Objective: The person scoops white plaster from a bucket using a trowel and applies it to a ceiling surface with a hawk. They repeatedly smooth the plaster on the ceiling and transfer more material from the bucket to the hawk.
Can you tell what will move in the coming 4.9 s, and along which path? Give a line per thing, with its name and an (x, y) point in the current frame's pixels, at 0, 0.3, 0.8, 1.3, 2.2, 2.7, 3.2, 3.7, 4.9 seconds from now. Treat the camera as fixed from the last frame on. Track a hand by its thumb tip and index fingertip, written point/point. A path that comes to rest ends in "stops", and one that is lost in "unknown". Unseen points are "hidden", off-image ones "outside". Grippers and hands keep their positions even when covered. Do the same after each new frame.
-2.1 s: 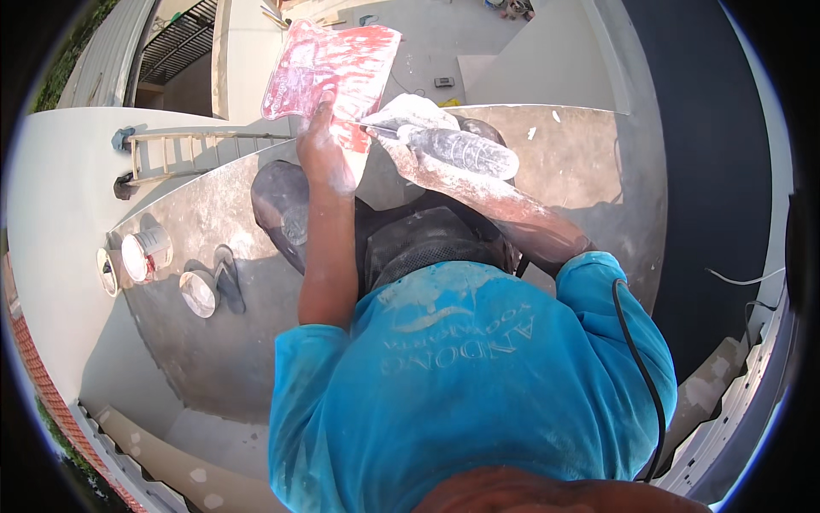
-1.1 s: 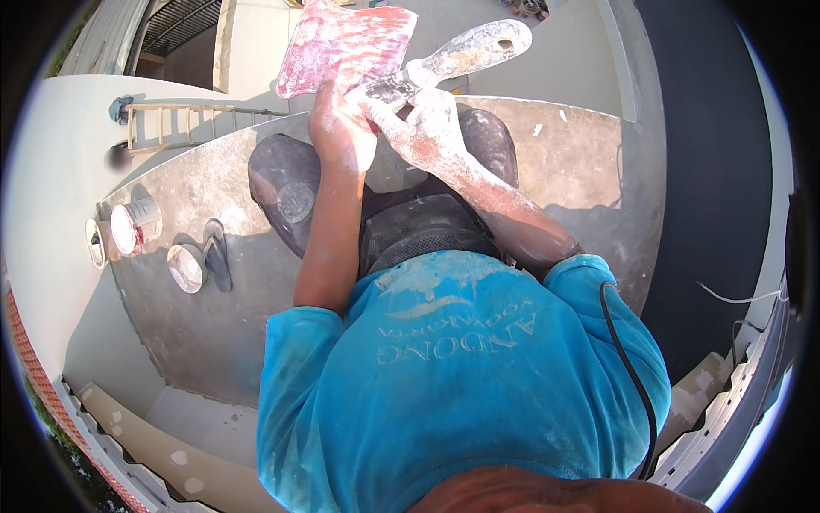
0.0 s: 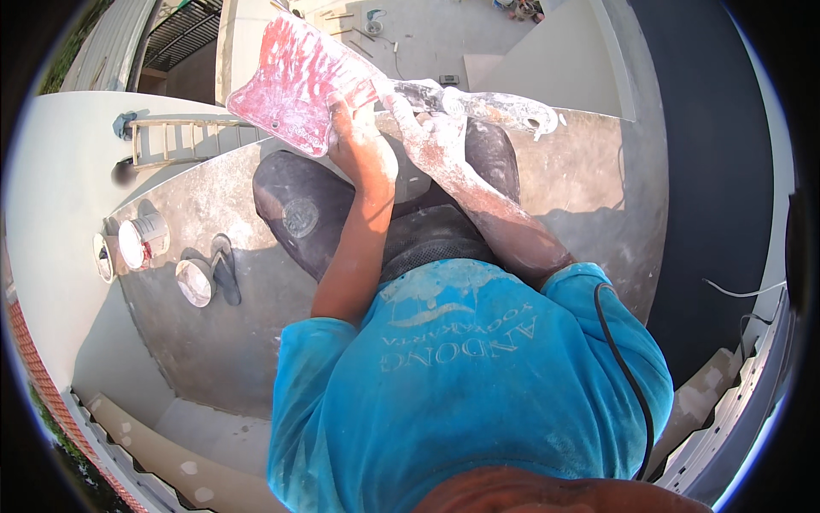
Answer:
red plastic plaster spreader: (297, 85) (305, 87) (349, 141) (316, 152) (284, 171) (288, 167) (294, 175) (317, 78) (365, 128)
plaster-covered metal putty knife: (474, 105) (481, 103) (466, 90) (437, 110) (436, 160) (452, 160) (432, 226) (451, 210) (555, 144)
left hand: (332, 100)/(347, 89) (326, 99)/(337, 81) (308, 115)/(326, 73) (268, 124)/(297, 91) (288, 118)/(295, 121) (288, 118)/(300, 121) (286, 120)/(302, 122) (296, 97)/(314, 85) (316, 130)/(300, 80)
right hand: (400, 115)/(394, 97) (406, 99)/(408, 88) (451, 103)/(426, 101) (396, 134)/(379, 131) (377, 171)/(357, 147) (389, 158)/(372, 130) (385, 188)/(368, 147) (406, 162)/(395, 136) (472, 110)/(471, 95)

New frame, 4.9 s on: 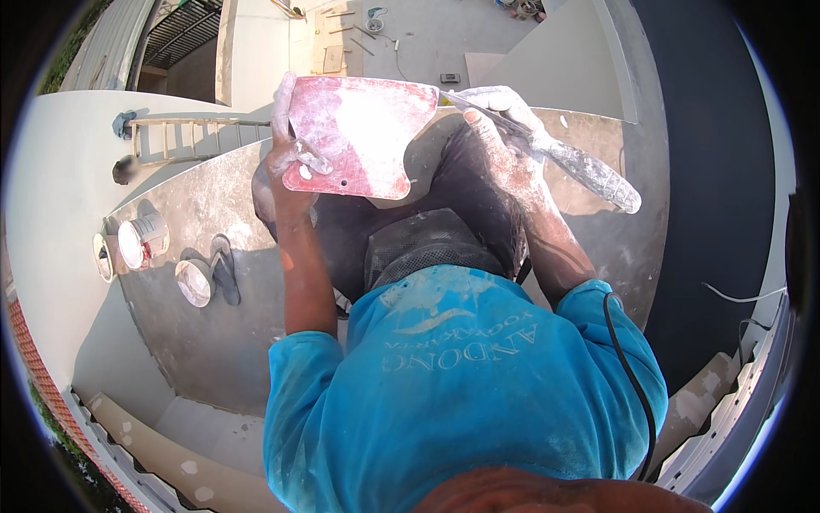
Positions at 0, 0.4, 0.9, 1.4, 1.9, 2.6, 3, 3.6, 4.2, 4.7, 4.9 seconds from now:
red plastic plaster spreader: (359, 133) (348, 134) (334, 151) (359, 178) (345, 173) (359, 194) (335, 199) (342, 199) (328, 201) (321, 195) (323, 195)
plaster-covered metal putty knife: (553, 150) (520, 106) (489, 87) (480, 76) (432, 255) (440, 178) (430, 216) (436, 246) (479, 144) (475, 191) (463, 212)
left hand: (309, 137)/(293, 85) (314, 158)/(301, 124) (228, 147)/(291, 77) (295, 137)/(365, 111) (318, 131)/(384, 109) (317, 137)/(383, 112) (307, 139)/(370, 119) (337, 137)/(378, 128) (347, 144)/(369, 133) stops
right hand: (468, 114)/(467, 98) (453, 103)/(451, 87) (427, 100)/(421, 92) (421, 112)/(419, 105) (373, 213)/(360, 192) (389, 155)/(376, 118) (383, 177)/(365, 159) (377, 206)/(358, 173) (406, 130)/(402, 111) (409, 157)/(392, 141) (414, 167)/(393, 159)

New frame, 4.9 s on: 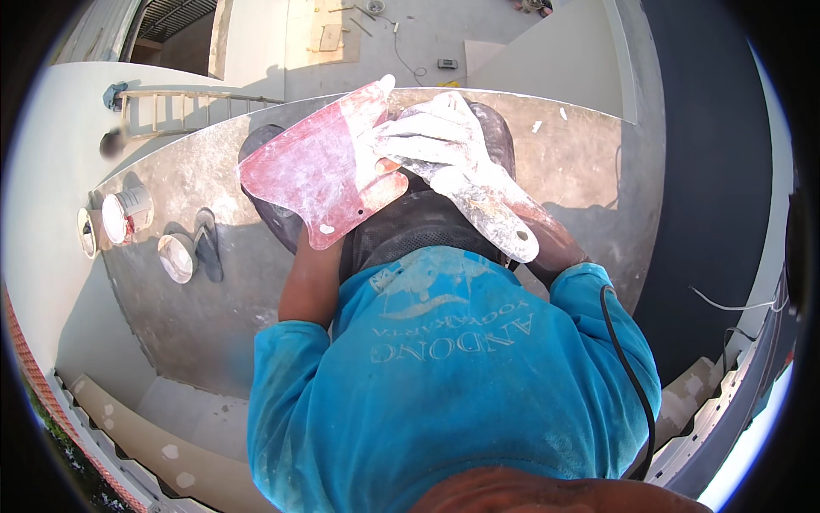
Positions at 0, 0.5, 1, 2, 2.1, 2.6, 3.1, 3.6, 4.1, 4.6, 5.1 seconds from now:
red plastic plaster spreader: (316, 167) (353, 124) (384, 168) (388, 143) (387, 146) (394, 133) (382, 156) (344, 55) (301, 70) (445, 37) (514, 53)
plaster-covered metal putty knife: (464, 192) (412, 226) (438, 80) (498, 91) (511, 107) (513, 162) (484, 158) (430, 62) (375, 62) (528, 43) (587, 68)
left hand: (348, 119)/(374, 109) (391, 126)/(406, 113) (377, 96)/(376, 84) (365, 77)/(367, 73) (367, 82)/(370, 78) (348, 75)/(341, 70) (347, 100)/(340, 86) (295, 85)/(287, 74) (262, 113)/(247, 109) (199, 259)/(210, 266) (201, 267)/(203, 275)
right hand: (414, 143)/(394, 131) (345, 106)/(347, 78) (432, 90)/(417, 88) (455, 93)/(447, 81) (449, 99)/(447, 78) (461, 135)/(459, 104) (438, 140)/(419, 113) (434, 91)/(425, 74) (351, 69)/(357, 69) (493, 50)/(508, 48) (558, 71)/(570, 74)

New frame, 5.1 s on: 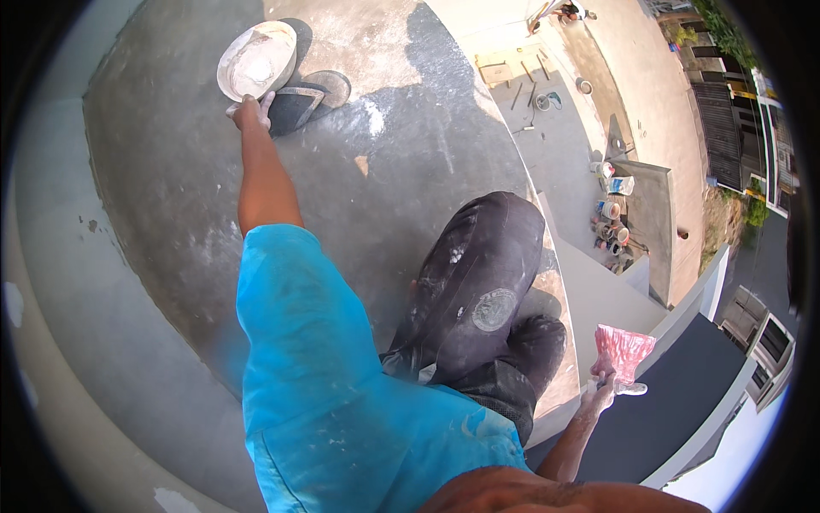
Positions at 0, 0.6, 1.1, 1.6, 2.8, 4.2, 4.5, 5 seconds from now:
red plastic plaster spreader: (621, 353) (536, 396) (500, 394) (502, 395) hidden hidden hidden hidden
plaster-covered metal putty knife: (623, 387) (506, 411) (468, 403) (539, 422) (607, 345) (598, 338) (600, 347) (596, 351)
small white plaster bucket: (256, 62) (403, 76) (604, 242) (620, 295) (605, 323) (598, 312) stops
left hand: (252, 96)/(240, 101) (330, 118)/(327, 100) (555, 243)/(554, 203) (581, 290)/(594, 254) (581, 302)/(591, 266) (578, 290)/(583, 257) stops
right hand: (614, 372)/(612, 374) (510, 408)/(512, 400) (469, 399)/(475, 393) (541, 412)/(542, 416) (602, 332)/(609, 332) (588, 326)/(591, 322) (592, 331)/(594, 326) (588, 336)/(591, 329)

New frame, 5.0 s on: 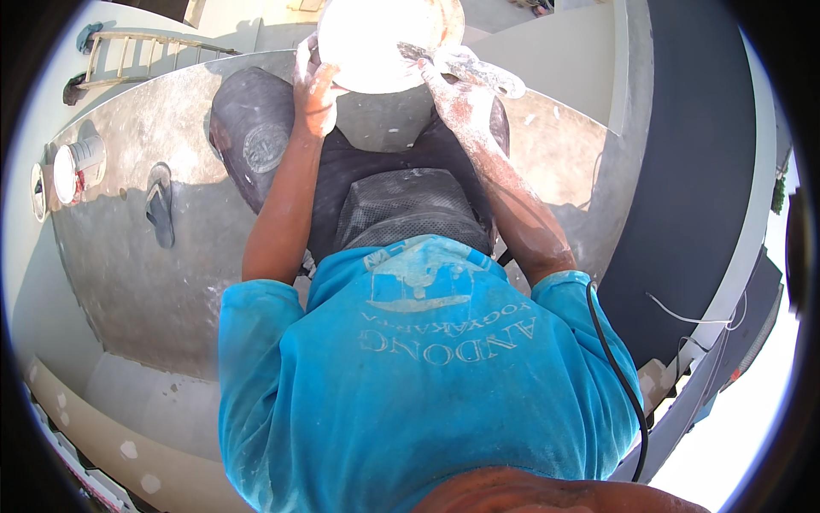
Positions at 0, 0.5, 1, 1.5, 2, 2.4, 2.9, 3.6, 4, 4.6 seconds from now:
plaster-covered metal putty knife: (464, 67) (498, 62) (507, 64) (478, 48) (441, 48) (427, 84) (440, 70) (485, 53) (435, 83) (439, 82)
small white plaster bucket: (388, 38) (383, 37) (384, 39) (396, 47) (411, 52) (410, 49) (406, 46) stops
left hand: (336, 60)/(325, 36) (336, 63)/(336, 49) (328, 61)/(326, 42) (343, 69)/(339, 46) (354, 69)/(357, 44) stops
right hand: (420, 68)/(434, 58) (452, 50)/(468, 43) (465, 50)/(476, 44) (442, 47)/(450, 34) (417, 46)/(420, 29) (411, 74)/(409, 60) (415, 76)/(420, 60) (456, 53)/(466, 45) (414, 87)/(415, 73) (428, 82)/(425, 65)

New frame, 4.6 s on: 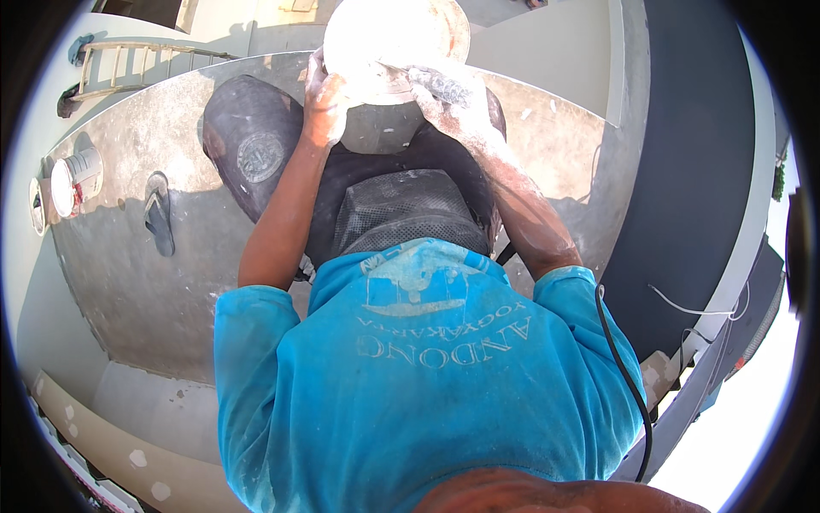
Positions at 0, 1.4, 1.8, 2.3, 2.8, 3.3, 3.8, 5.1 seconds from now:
plaster-covered metal putty knife: (433, 82) (472, 58) (457, 85) (431, 81) (426, 100) (449, 105) (405, 103) (437, 126)
small white plaster bucket: (396, 44) (396, 42) (387, 34) (399, 39) (415, 45) (427, 58) (432, 36) (398, 46)
left hand: (343, 70)/(343, 48) (354, 72)/(341, 46) (359, 77)/(329, 45) (358, 75)/(346, 47) (359, 79)/(363, 53) (359, 81)/(373, 61) (390, 69)/(394, 36) (389, 34)/(392, 17)
right hand: (421, 83)/(418, 66) (436, 70)/(446, 52) (414, 73)/(428, 68) (408, 76)/(409, 63) (423, 88)/(425, 79) (443, 103)/(450, 81) (556, 201)/(565, 204) (494, 186)/(525, 185)

